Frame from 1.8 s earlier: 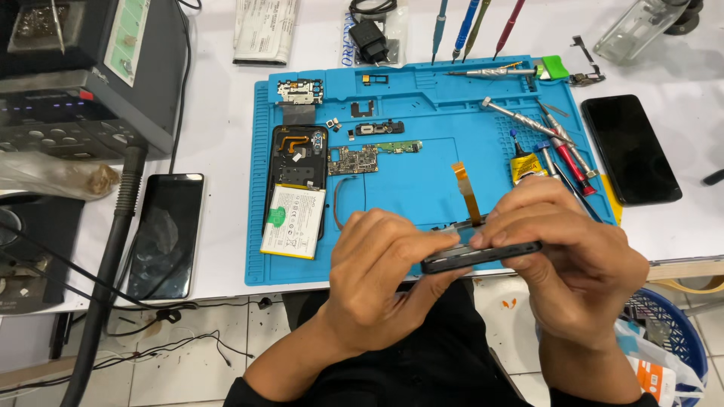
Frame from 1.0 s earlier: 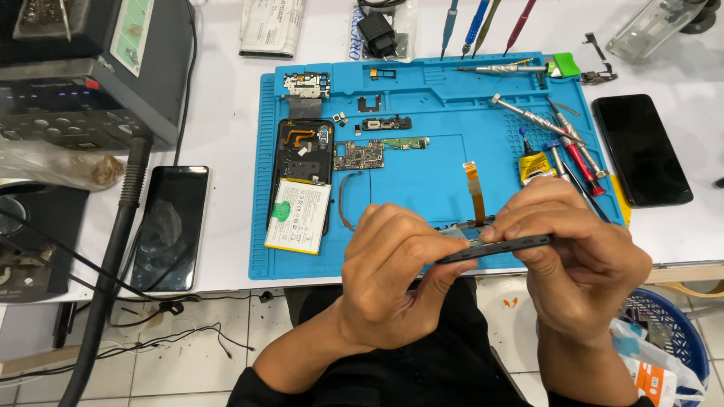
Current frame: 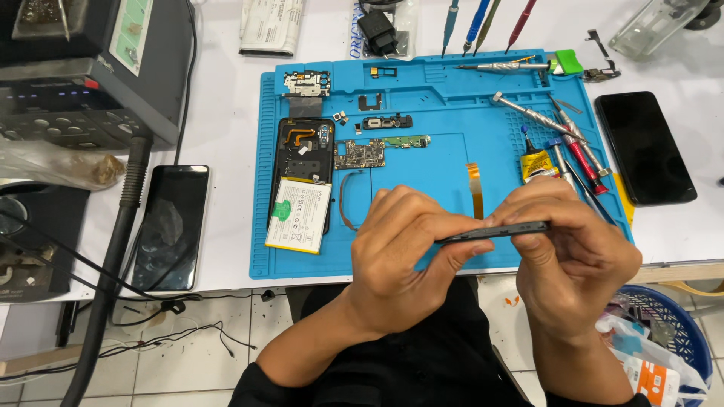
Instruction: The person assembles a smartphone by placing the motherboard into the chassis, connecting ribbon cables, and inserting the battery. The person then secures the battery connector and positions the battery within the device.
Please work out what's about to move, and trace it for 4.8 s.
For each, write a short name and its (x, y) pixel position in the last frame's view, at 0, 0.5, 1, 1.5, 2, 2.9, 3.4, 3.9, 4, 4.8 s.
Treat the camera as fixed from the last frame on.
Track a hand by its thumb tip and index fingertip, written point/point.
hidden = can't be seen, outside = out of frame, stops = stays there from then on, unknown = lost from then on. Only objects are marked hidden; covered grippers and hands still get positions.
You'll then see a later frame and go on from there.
phone chassis with screen and orange ribbon cable: (493, 232) (495, 226) (493, 225) (498, 228) (498, 234) (528, 191) (529, 182) (519, 210) (514, 209) (508, 208)
left hand: (487, 239)/(482, 225) (484, 238)/(467, 230) (483, 238)/(463, 227) (458, 242)/(464, 222) (457, 248)/(457, 233) (456, 232)/(444, 198) (442, 221)/(427, 221) (448, 225)/(427, 221) (449, 224)/(433, 216) (448, 214)/(430, 202)
right hand: (519, 232)/(511, 222) (528, 228)/(521, 217) (525, 227)/(515, 210) (539, 230)/(525, 211) (528, 234)/(516, 219) (634, 175)/(622, 161) (612, 182)/(608, 156) (575, 202)/(594, 188) (571, 201)/(590, 184) (564, 206)/(582, 193)

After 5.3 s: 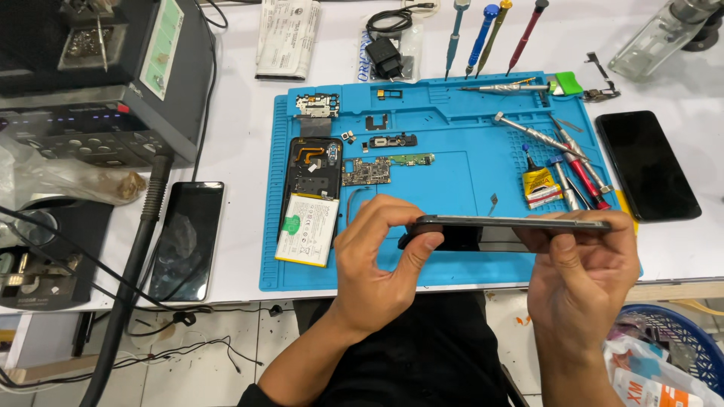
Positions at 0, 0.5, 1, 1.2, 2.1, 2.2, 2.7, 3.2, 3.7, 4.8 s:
phone chassis with screen and orange ribbon cable: (507, 233) (466, 223) (448, 221) (446, 227) (474, 240) (467, 243) (457, 240) (457, 240) (461, 221) (499, 236)
left hand: (436, 233)/(423, 230) (426, 222)/(414, 221) (423, 228)/(412, 230) (430, 234)/(423, 235) (447, 247)/(442, 248) (452, 248)/(444, 252) (438, 246)/(435, 250) (439, 241)/(435, 246) (457, 246)/(433, 208) (493, 284)/(466, 227)
right hand: (563, 236)/(581, 224) (518, 222)/(527, 206) (470, 215)/(473, 218) (439, 224)/(452, 230) (466, 242)/(453, 243) (442, 250)/(460, 253) (427, 256)/(462, 248) (432, 251)/(465, 243) (496, 218)/(493, 210) (542, 253)/(540, 249)

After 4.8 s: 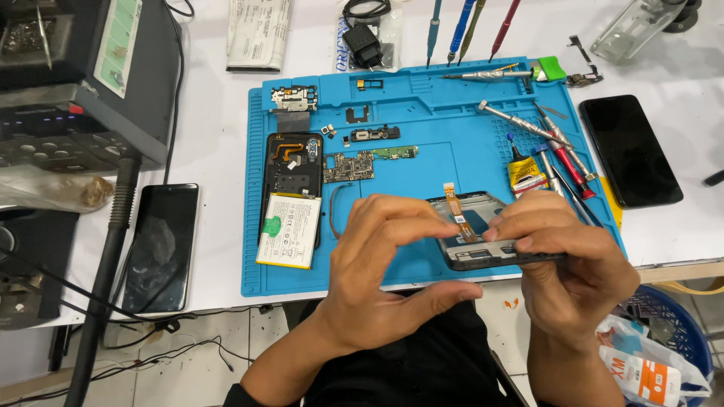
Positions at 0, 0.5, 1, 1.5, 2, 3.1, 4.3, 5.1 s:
phone chassis with screen and orange ribbon cable: (484, 235) (491, 223) (514, 238) (514, 209) (463, 256) (465, 247) (451, 240) (454, 247)
black motherboard: (350, 166) (350, 166) (350, 166) (350, 166) (350, 166) (350, 166) (357, 143) (460, 188)
left hand: (479, 290)/(450, 229) (426, 235)/(421, 241) (447, 236)/(440, 190) (417, 219)/(412, 218) (393, 225)/(404, 212) (244, 201)/(266, 238) (340, 164)/(339, 125) (321, 116)/(320, 119)
right hand: (529, 252)/(527, 247) (527, 254)/(526, 260) (589, 264)/(610, 246) (613, 202)/(580, 182) (496, 235)/(465, 219) (483, 206)/(485, 209) (470, 199)/(486, 154) (478, 198)/(470, 209)

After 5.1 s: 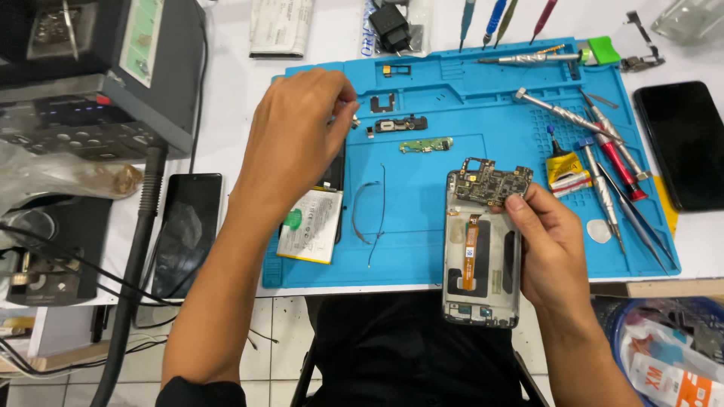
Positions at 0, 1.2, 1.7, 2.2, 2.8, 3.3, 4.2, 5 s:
black motherboard: (493, 184) (492, 185) (482, 194) (484, 193) (481, 194) (484, 193) (479, 196) (484, 190)
larger square camera module: (353, 122) (356, 124) (464, 172) (470, 181) (462, 180) (464, 179) (461, 182) (457, 181)
left hand: (346, 107)/(344, 110) (345, 114)/(342, 110) (459, 171)/(456, 175) (467, 183)/(471, 180) (464, 183)/(477, 161) (465, 184)/(475, 162) (459, 188)/(476, 166) (449, 185)/(464, 128)
right hand: (513, 197)/(504, 209) (511, 198)/(503, 208) (502, 202)/(501, 224) (500, 202)/(496, 224) (499, 205)/(498, 225) (499, 205)/(498, 225) (494, 212)/(482, 218) (502, 203)/(492, 211)

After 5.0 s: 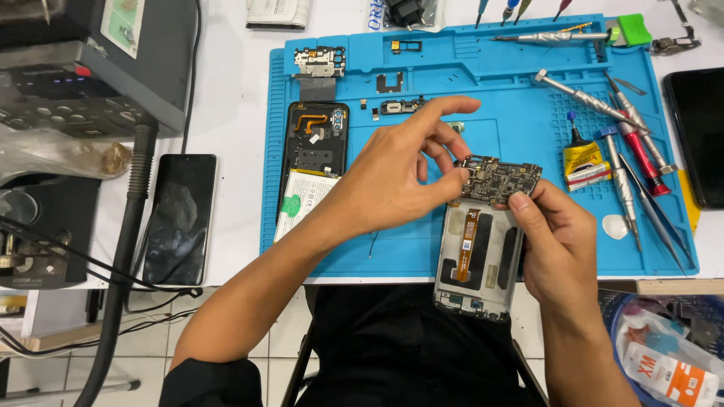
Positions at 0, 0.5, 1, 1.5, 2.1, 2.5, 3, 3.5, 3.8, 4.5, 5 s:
black motherboard: (499, 181) (499, 180) (496, 180) (494, 180) (493, 182) (486, 187) stops
larger square camera module: (471, 171) (471, 171) (471, 171) (469, 170) (467, 172) (459, 177) (455, 181) hidden hidden hidden hidden
small camera module with silver connector: (363, 104) (363, 104) (363, 104) (373, 107) (390, 111) (460, 156) (470, 169) stops
left hand: (462, 175)/(481, 112) (460, 171)/(478, 125) (338, 102)/(347, 112) (358, 100)/(345, 113) (385, 120)/(384, 122) (456, 155)/(462, 151) (469, 166)/(470, 167) (467, 167)/(478, 141) (465, 167)/(477, 136) stops
right hand: (516, 195)/(504, 203) (517, 195)/(505, 205) (519, 194)/(511, 207) (515, 195)/(507, 207) (515, 195)/(504, 204) (506, 198)/(499, 213) (508, 197)/(499, 213) (506, 194)/(493, 213) stops

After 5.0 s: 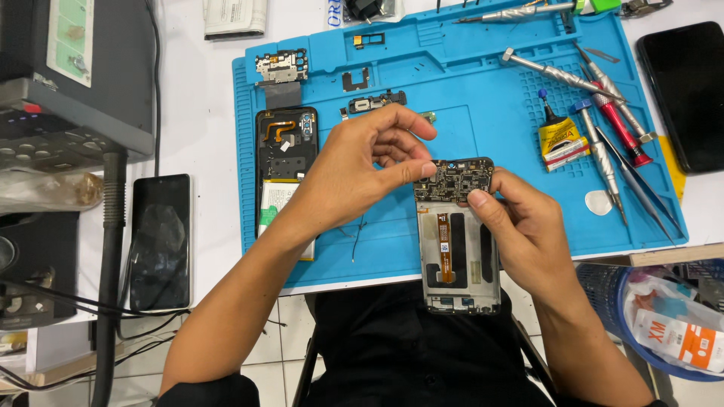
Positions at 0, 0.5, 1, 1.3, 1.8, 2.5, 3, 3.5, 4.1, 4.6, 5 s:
phone chassis with screen and orange ribbon cable: (457, 237) (456, 239) (456, 240) (455, 241) (456, 242) (456, 244) (453, 247) (456, 251) (454, 254) stops
black motherboard: (455, 181) (451, 186) (452, 187) (450, 187) (457, 181) (453, 183) (446, 194) (440, 206) stops
larger square camera module: hidden hidden hidden hidden (430, 177) (426, 179) (418, 194) (414, 207) (412, 214) hidden hidden
tiny front camera module: hidden hidden hidden hidden hidden (343, 120) (439, 174) (440, 185) stops
left hand: (431, 168)/(432, 132) (422, 179)/(436, 141) (435, 173)/(449, 137) (428, 177)/(441, 155) (313, 87)/(312, 77) (339, 125)/(331, 124) (433, 174)/(428, 178) (432, 190)/(437, 168) (432, 198)/(443, 163) (433, 197)/(444, 171) (435, 196)/(449, 168)
right hand: (477, 191)/(469, 211) (471, 193)/(465, 217) (477, 193)/(466, 210) (474, 193)/(463, 208) (480, 190)/(475, 207) (477, 189)/(475, 212) (469, 193)/(468, 217) (464, 200)/(462, 225) (459, 203)/(458, 231) (464, 208)/(459, 235) (463, 207)/(459, 233)

